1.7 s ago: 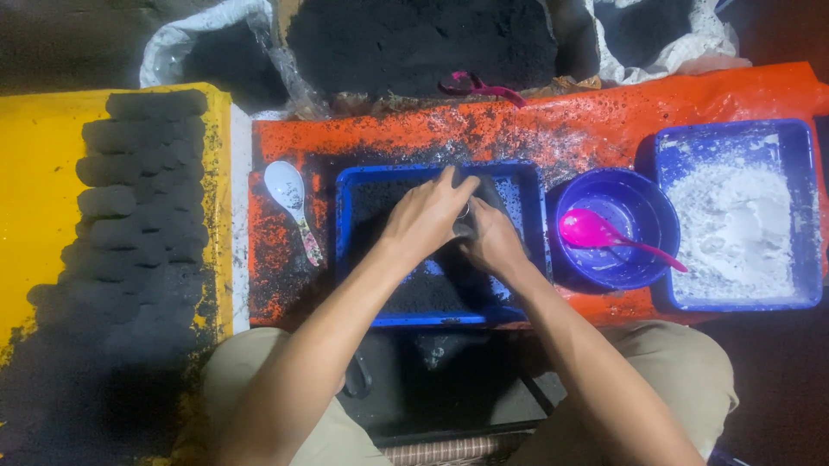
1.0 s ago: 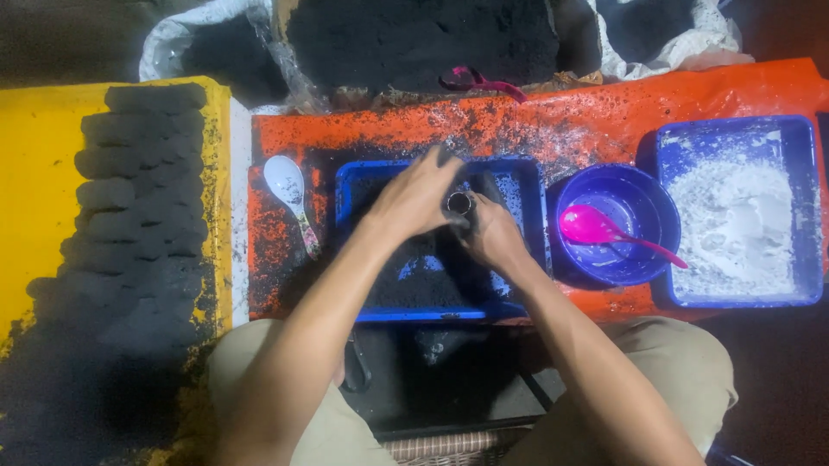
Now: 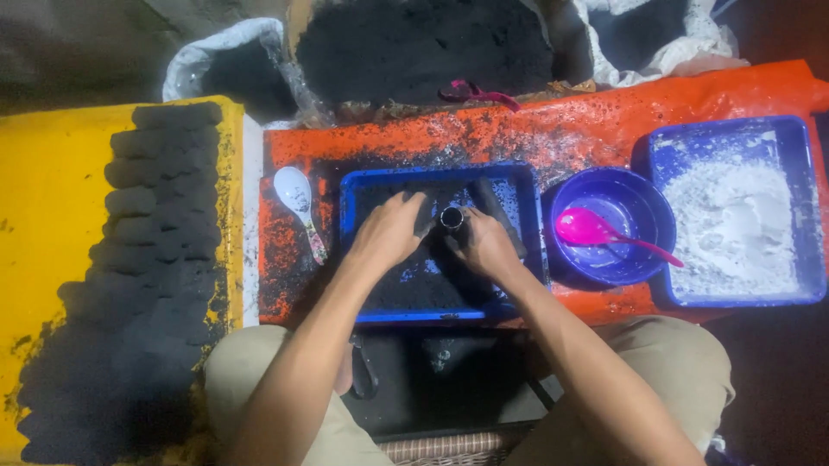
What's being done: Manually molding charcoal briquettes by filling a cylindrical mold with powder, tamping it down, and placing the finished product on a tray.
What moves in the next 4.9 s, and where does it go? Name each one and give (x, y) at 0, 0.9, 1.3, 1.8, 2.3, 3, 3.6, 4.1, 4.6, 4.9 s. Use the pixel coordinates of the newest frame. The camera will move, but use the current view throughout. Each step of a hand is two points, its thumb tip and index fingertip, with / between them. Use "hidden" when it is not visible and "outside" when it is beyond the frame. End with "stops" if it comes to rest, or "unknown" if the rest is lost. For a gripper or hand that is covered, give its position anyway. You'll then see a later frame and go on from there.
cylindrical pipe mold: (452, 221) (453, 220) (454, 222) (470, 224) (461, 225) (464, 225) (459, 223) (453, 223) (440, 228) (442, 228)
dark tamping rod: (496, 214) (496, 214) (496, 214) (496, 214) (496, 214) (496, 214) (496, 214) (491, 212) (497, 194) (472, 209)
left hand: (411, 238)/(422, 199) (429, 229)/(437, 189) (415, 238)/(423, 194) (434, 243)/(440, 226) (415, 248)/(407, 210) (445, 227)/(452, 198) (454, 248)/(451, 200) (455, 235)/(459, 208) (451, 237)/(458, 212) (449, 240)/(459, 212)
right hand: (449, 242)/(452, 217) (450, 241)/(453, 220) (451, 241)/(451, 218) (458, 241)/(466, 221) (450, 245)/(457, 224) (453, 246)/(457, 230) (458, 240)/(459, 220) (507, 234)/(511, 206) (504, 188)/(519, 176) (482, 216)/(493, 191)

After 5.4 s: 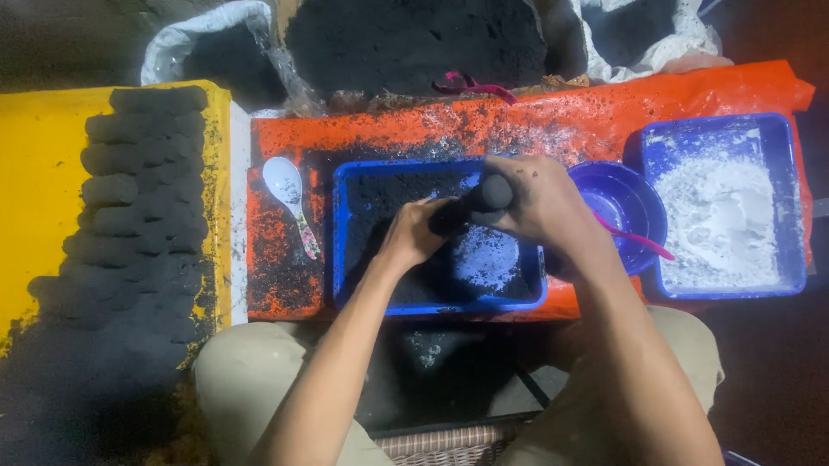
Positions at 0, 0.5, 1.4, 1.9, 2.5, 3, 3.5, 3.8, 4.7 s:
dark tamping rod: (475, 201) (465, 194) (461, 192) (452, 188) (463, 194) (467, 196) (468, 197) (466, 192) (462, 209)
right hand: (477, 215)/(489, 189) (472, 209)/(466, 174) (441, 170)/(449, 200) (439, 162)/(446, 193) (449, 196)/(466, 162) (465, 205)/(451, 174) (475, 212)/(461, 184) (474, 214)/(466, 181) (471, 230)/(450, 182)

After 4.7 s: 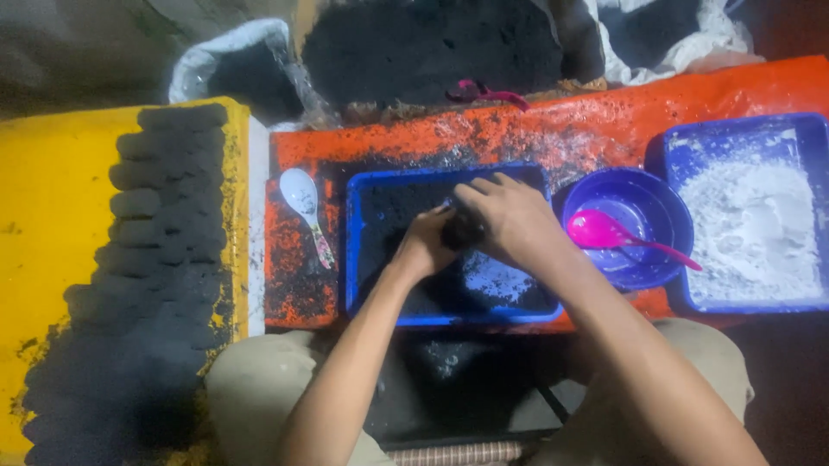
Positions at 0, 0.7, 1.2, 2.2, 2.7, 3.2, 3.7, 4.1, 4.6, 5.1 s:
dark tamping rod: (468, 221) (456, 201) (465, 222) (468, 227) (470, 230) hidden hidden hidden (465, 225) (469, 225)
left hand: (457, 245)/(463, 226) (483, 243)/(481, 237) (476, 244)/(475, 239) (489, 240)/(481, 245) (482, 235)/(475, 245) (480, 236)/(473, 243) (484, 235)/(475, 248) (478, 239)/(469, 252) (484, 232)/(476, 246) (491, 233)/(483, 242)
right hand: (480, 242)/(458, 194) (440, 194)/(452, 201) (478, 223)/(480, 201) (478, 220)/(485, 225) (458, 220)/(471, 222) (462, 224)/(455, 203) (472, 215)/(480, 231) (473, 222)/(484, 226) (476, 213)/(487, 225) (471, 211)/(475, 218)

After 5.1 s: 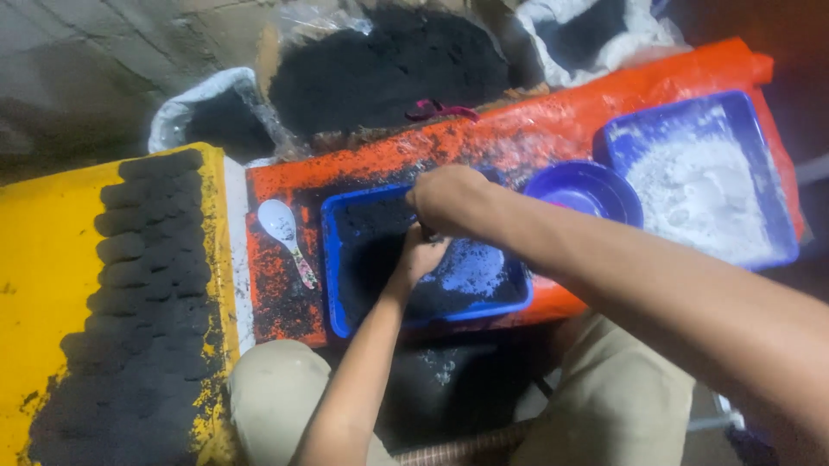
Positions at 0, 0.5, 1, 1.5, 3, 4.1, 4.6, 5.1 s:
left hand: (455, 232)/(449, 242) (456, 231)/(446, 242) (453, 231)/(448, 241) (455, 231)/(450, 236) (447, 253)/(436, 251) stops
right hand: (424, 213)/(430, 219) (426, 222)/(431, 219) (433, 219)/(435, 216) (437, 213)/(441, 218) (439, 213)/(438, 205) (434, 221)/(436, 217) (427, 222)/(413, 210) (426, 222)/(434, 220)

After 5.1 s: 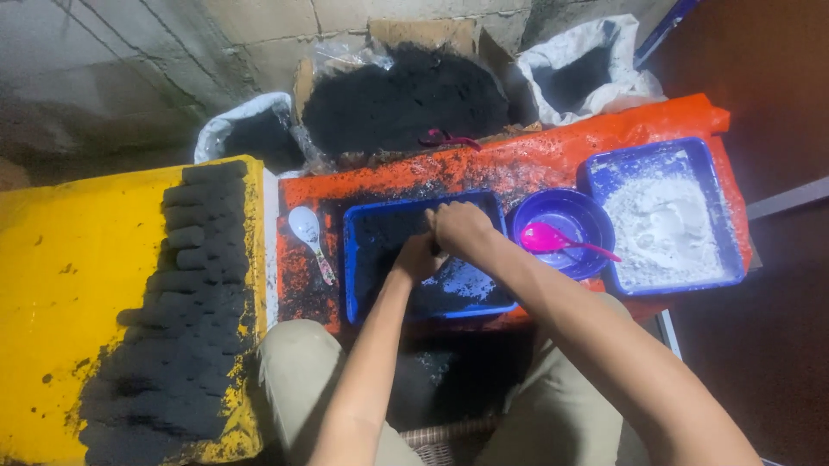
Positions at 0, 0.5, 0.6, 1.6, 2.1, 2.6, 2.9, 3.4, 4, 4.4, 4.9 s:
dark tamping rod: (437, 239) (440, 240) (438, 237) (438, 239) (434, 239) (432, 237) (438, 240) (434, 236) (429, 225) (424, 217) (428, 215)
right hand: (438, 229)/(444, 228) (444, 231)/(434, 220) (447, 224)/(440, 216) (446, 226)/(440, 222) (437, 227)/(441, 233) (441, 220)/(444, 218) (437, 227)/(429, 224) (438, 232)/(419, 217) (421, 240)/(414, 219) (412, 229)/(412, 230) (414, 230)/(415, 226)

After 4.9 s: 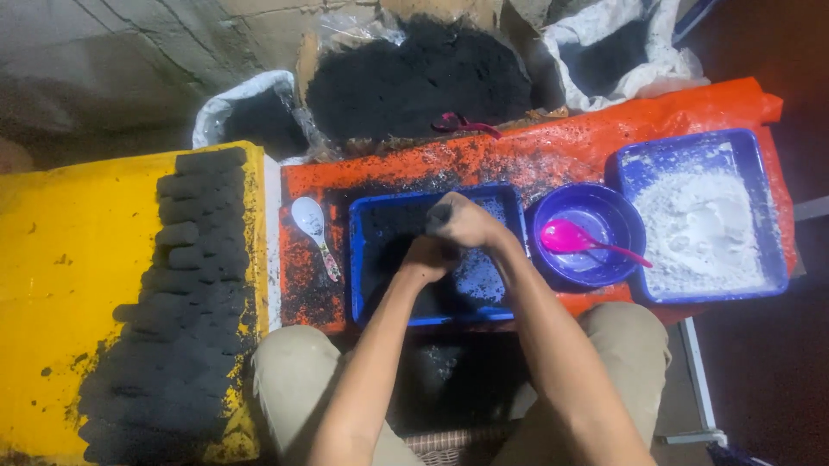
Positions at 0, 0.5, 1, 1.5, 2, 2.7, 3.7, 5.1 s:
left hand: (459, 263)/(450, 261) (458, 259)/(448, 256) (454, 260)/(451, 255) (457, 256)/(452, 258) (457, 263)/(452, 262) (454, 256)/(449, 257) (452, 253)/(452, 253) (464, 247)/(464, 249)
right hand: (426, 234)/(427, 229) (431, 238)/(433, 214) (427, 232)/(428, 223) (422, 219)/(429, 216) (438, 203)/(440, 223) (427, 224)/(432, 221) (435, 221)/(439, 213) (424, 237)/(431, 247)

